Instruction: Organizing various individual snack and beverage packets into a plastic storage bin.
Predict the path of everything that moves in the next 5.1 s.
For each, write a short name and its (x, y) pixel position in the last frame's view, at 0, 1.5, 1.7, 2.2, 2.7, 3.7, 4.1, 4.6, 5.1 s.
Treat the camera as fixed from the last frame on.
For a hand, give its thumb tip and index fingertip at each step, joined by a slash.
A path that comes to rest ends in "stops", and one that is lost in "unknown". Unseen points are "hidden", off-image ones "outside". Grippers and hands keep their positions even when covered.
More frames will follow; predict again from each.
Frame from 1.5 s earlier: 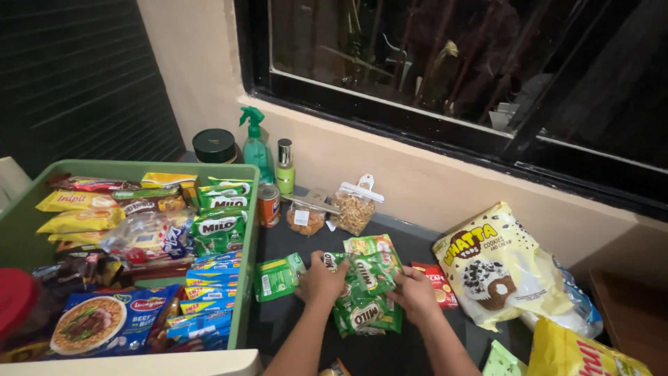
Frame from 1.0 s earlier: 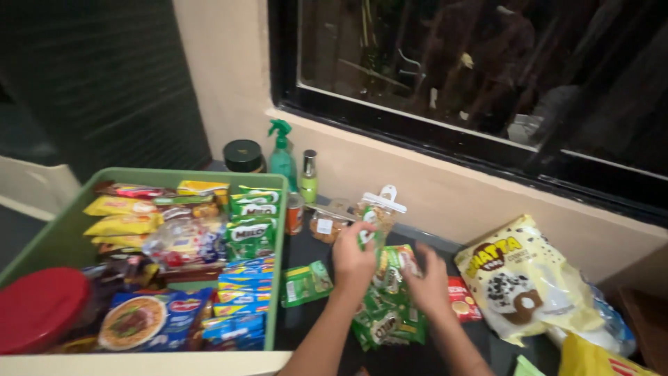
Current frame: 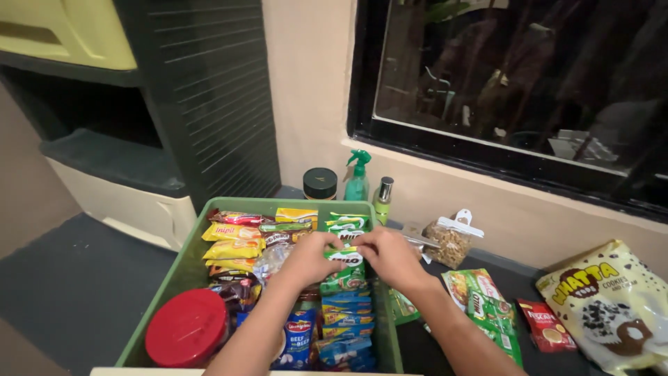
green Milo sachet: (342, 270) hidden (365, 279) stops
green Milo sachet: (486, 308) (486, 308) (486, 308) (507, 323) (541, 297) (342, 278) (343, 290) (348, 278) (351, 280)
left hand: (345, 270)/(341, 252) (405, 273)/(392, 242) (495, 297)/(486, 279) (505, 329)/(492, 307) (537, 294)/(523, 298) (334, 279)/(337, 259) (328, 301)/(338, 292) (344, 298)/(323, 253) (349, 295)/(327, 246)
right hand: (360, 251)/(354, 245) (476, 275)/(478, 271) (514, 309)/(517, 308) (516, 330)/(526, 321) (524, 326)/(529, 316) (356, 268)/(352, 255) (353, 285)/(344, 278) (358, 284)/(348, 239) (364, 265)/(359, 241)

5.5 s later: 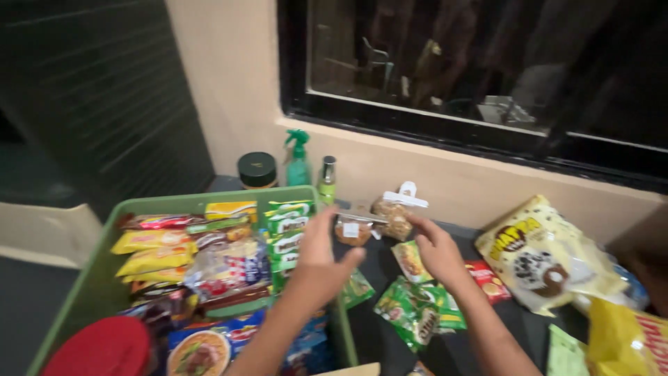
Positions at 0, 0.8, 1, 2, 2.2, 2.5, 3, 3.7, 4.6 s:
green Milo sachet: (421, 324) (424, 317) (431, 313) (331, 255) (303, 266) (292, 279) (292, 275) (299, 280) (296, 268)
left hand: (355, 252)/(327, 205) (441, 315)/(436, 292) (441, 316)/(433, 289) (335, 244)/(328, 237) (298, 262)/(294, 246) (285, 273)/(284, 261) (281, 268)/(279, 253) (284, 279)/(266, 259) (466, 310)/(455, 293)
right hand: (419, 239)/(412, 218) (448, 320)/(454, 327) (456, 311)/(460, 312) (350, 246)/(349, 228) (312, 262)/(313, 247) (299, 272)/(296, 259) (300, 268)/(294, 257) (315, 271)/(299, 255) (452, 310)/(465, 306)

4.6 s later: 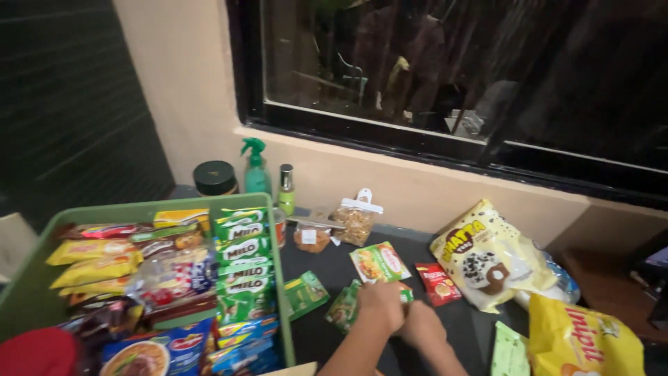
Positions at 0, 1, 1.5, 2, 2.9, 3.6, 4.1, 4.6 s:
green Milo sachet: hidden (327, 268) (204, 301) (209, 317) (210, 310) (218, 308) (212, 316) (223, 315)
left hand: (400, 312)/(392, 296) (331, 257)/(326, 234) (200, 300)/(201, 278) (209, 310)/(207, 286) (206, 343)/(201, 286) (218, 331)/(208, 287) (211, 309)/(199, 300) (209, 305)/(180, 259)
right hand: (393, 314)/(407, 309) (342, 260)/(338, 245) (210, 292)/(210, 279) (231, 304)/(221, 290) (224, 303)/(218, 289) (230, 316)/(220, 300) (227, 309)/(226, 295) (272, 270)/(278, 252)

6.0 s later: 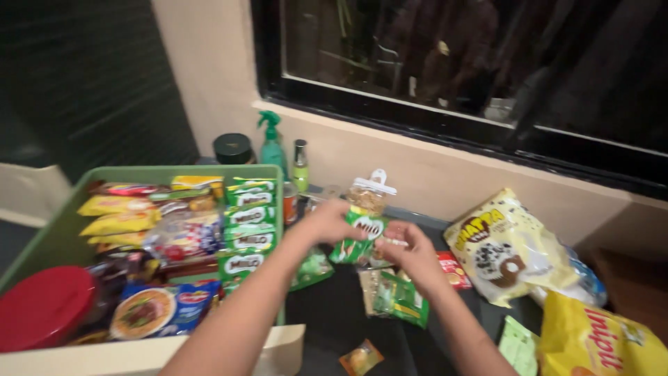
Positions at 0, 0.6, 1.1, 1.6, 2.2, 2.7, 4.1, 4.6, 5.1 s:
green Milo sachet: (358, 237) (223, 259) (228, 276) (235, 268) (246, 270) (246, 270) (246, 270) hidden hidden
green Milo sachet: (401, 299) (401, 299) (401, 299) (401, 299) (401, 299) (407, 294) (220, 219) (217, 273) (225, 276)
left hand: (361, 240)/(356, 226) (211, 259)/(217, 246) (221, 281)/(221, 265) (224, 274)/(218, 240) (394, 290)/(394, 265) (403, 318)/(407, 289) (212, 207)/(219, 208) (219, 272)/(222, 261) (223, 273)/(221, 251)
right hand: (381, 246)/(385, 229) (228, 255)/(230, 238) (234, 274)/(227, 256) (245, 274)/(230, 243) (398, 262)/(399, 246) (416, 326)/(414, 284) (265, 221)/(264, 207) (235, 272)/(238, 252) (253, 266)/(248, 252)

